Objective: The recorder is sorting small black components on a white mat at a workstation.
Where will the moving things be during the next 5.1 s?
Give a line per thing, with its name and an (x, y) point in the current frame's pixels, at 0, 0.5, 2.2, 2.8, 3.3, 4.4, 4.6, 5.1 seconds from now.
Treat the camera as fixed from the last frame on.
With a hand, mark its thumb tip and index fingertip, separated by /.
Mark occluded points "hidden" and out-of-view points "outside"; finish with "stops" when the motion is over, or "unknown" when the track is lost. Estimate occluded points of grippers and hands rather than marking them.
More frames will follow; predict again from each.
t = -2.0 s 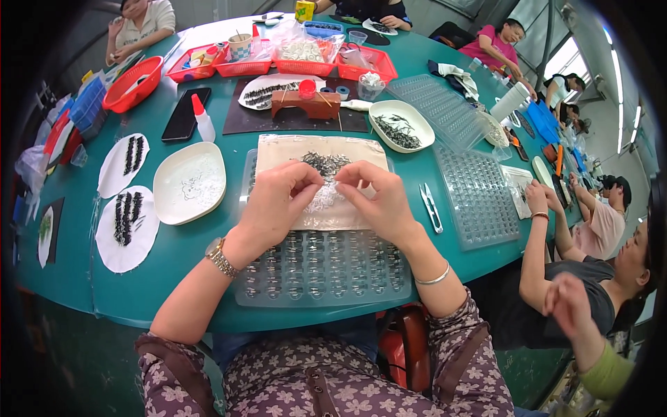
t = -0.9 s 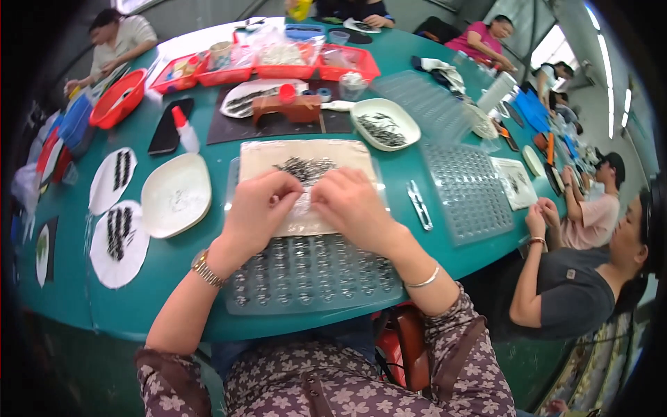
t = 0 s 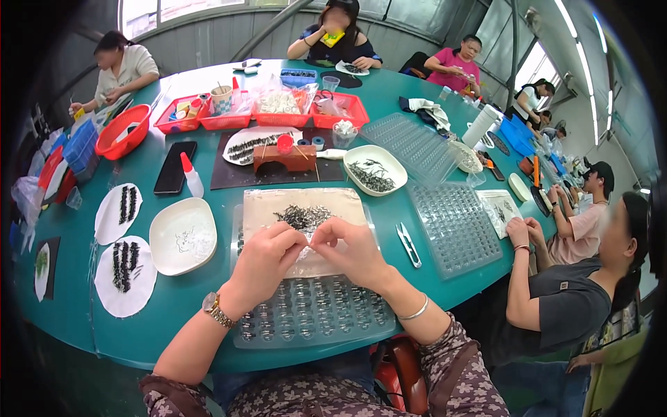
small black metal component: (308, 245) (309, 242) hidden (307, 242) (313, 244) (304, 255) stops
right hand: (316, 248)/(316, 243) (317, 248)/(317, 243) (336, 232)/(336, 231) (338, 236)/(338, 233) (342, 228)/(337, 225) (308, 255)/(305, 252) (309, 255)/(306, 250) (312, 262)/(309, 257)

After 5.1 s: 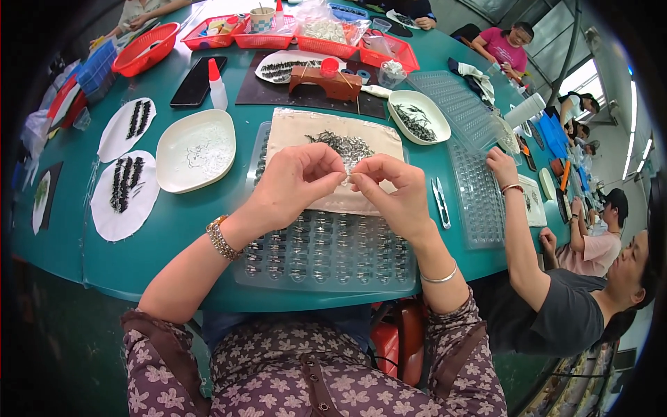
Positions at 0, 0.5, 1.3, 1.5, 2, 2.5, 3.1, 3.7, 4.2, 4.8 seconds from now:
small black metal component: (347, 175) (342, 182) (309, 247) (306, 252) (316, 247) hidden hidden hidden hidden hidden
small black metal component: hidden hidden hidden hidden hidden hidden hidden (324, 150) (343, 147) (392, 153)
left hand: (339, 182)/(341, 180) (329, 186)/(333, 182) (298, 245)/(298, 243) (295, 252)/(295, 250) (307, 250)/(307, 245) (303, 174)/(304, 171) (319, 144)/(320, 146) (315, 149)/(312, 149) (332, 149)/(336, 147) (383, 156)/(390, 153)
right hand: (355, 182)/(353, 175) (344, 184)/(342, 185) (363, 177)/(356, 175) (365, 176)/(359, 174) (373, 175)/(368, 171) (379, 160)/(374, 155) (386, 157)/(384, 151) (371, 180)/(371, 178) (378, 168)/(378, 165) (418, 156)/(414, 146)

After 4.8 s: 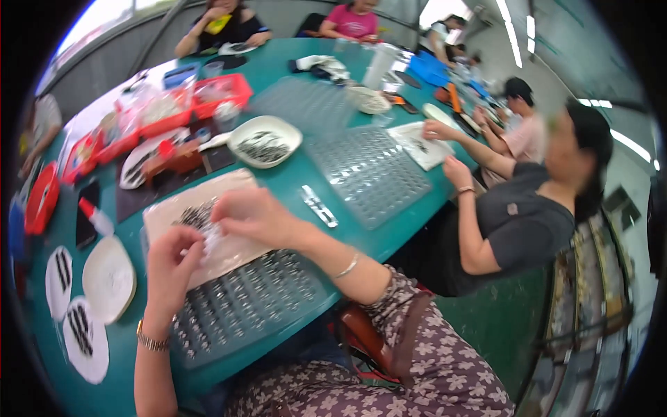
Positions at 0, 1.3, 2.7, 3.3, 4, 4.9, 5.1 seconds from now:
small black metal component: (204, 240) (190, 258) (183, 255) (178, 259) (180, 265) (172, 245) (177, 242)
left hand: (199, 248)/(202, 241) (188, 262)/(192, 254) (182, 260)/(185, 259) (176, 261)/(181, 259) (178, 272)/(182, 270) (168, 252)/(172, 251) (175, 248)/(179, 246)
right hand: (226, 226)/(216, 220) (191, 260)/(180, 226) (185, 253)/(182, 246) (182, 260)/(182, 257) (185, 265)/(181, 263) (210, 225)/(207, 222) (215, 228)/(211, 225)

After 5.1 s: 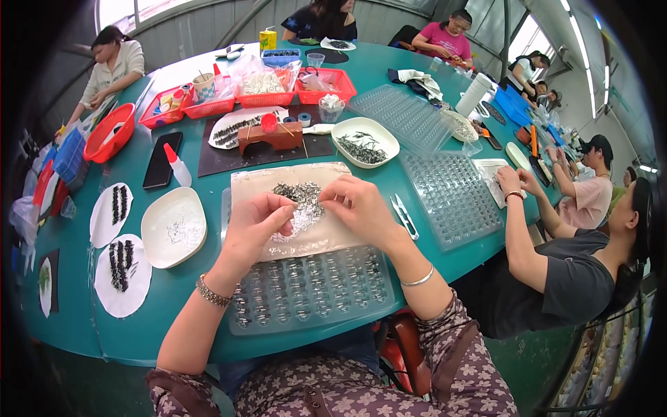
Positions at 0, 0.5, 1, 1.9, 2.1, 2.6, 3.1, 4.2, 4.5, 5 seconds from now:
small black metal component: (296, 206) (325, 203) (320, 209) (304, 217) (331, 203) (343, 203) (341, 205) (300, 221) (318, 215) (331, 210)
left hand: (292, 211)/(296, 210) (319, 205)/(322, 204) (315, 211)/(318, 211) (300, 221)/(303, 221) (327, 209)/(331, 211) (337, 206)/(337, 206) (336, 208)/(334, 208) (296, 225)/(297, 222) (310, 220)/(308, 209) (327, 214)/(324, 203)
right hand: (330, 205)/(326, 202) (344, 196)/(346, 195) (337, 193)/(339, 191) (309, 213)/(303, 211) (339, 203)/(336, 201) (353, 206)/(356, 202) (353, 210)/(355, 207) (311, 219)/(308, 216) (322, 219)/(319, 216) (342, 213)/(343, 212)

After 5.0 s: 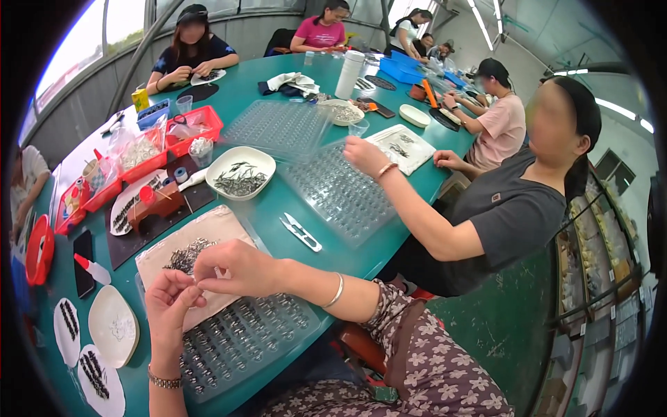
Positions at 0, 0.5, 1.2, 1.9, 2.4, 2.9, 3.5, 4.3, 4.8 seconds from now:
small black metal component: (196, 285) (200, 281) (175, 323) (206, 399) (195, 386) hidden hidden hidden hidden
small black metal component: hidden hidden hidden hidden hidden hidden (158, 303) (174, 320) (176, 308)
left hand: (196, 288)/(189, 279) (194, 283)/(189, 276) (178, 332)/(176, 327) (203, 403)/(201, 403) (191, 386)/(188, 387) (150, 312)/(149, 311) (151, 307)/(150, 307) (172, 325)/(175, 323) (174, 316)/(177, 311)
right hand: (205, 284)/(206, 282) (208, 279)/(210, 278) (189, 320)/(190, 317) (184, 315)/(181, 312) (184, 308)/(180, 306) (185, 297)/(182, 296) (188, 292)/(185, 291) (197, 308)/(194, 305) (196, 299)/(193, 297)

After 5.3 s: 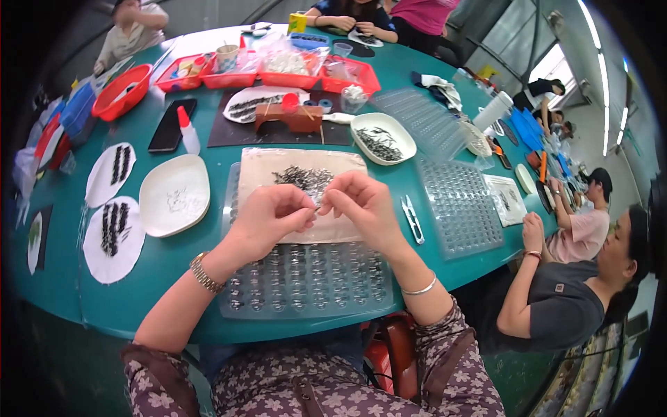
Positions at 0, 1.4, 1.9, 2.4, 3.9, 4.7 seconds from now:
left hand: (308, 215)/(312, 212) (307, 215)/(313, 214) (307, 207)/(314, 209) (301, 212)/(305, 212) (298, 217)/(301, 216) (297, 220)/(296, 219)
right hand: (329, 198)/(326, 200) (317, 206)/(307, 197) (331, 197)/(324, 190) (342, 200)/(340, 197) (319, 218)/(317, 209) (314, 222)/(313, 212)

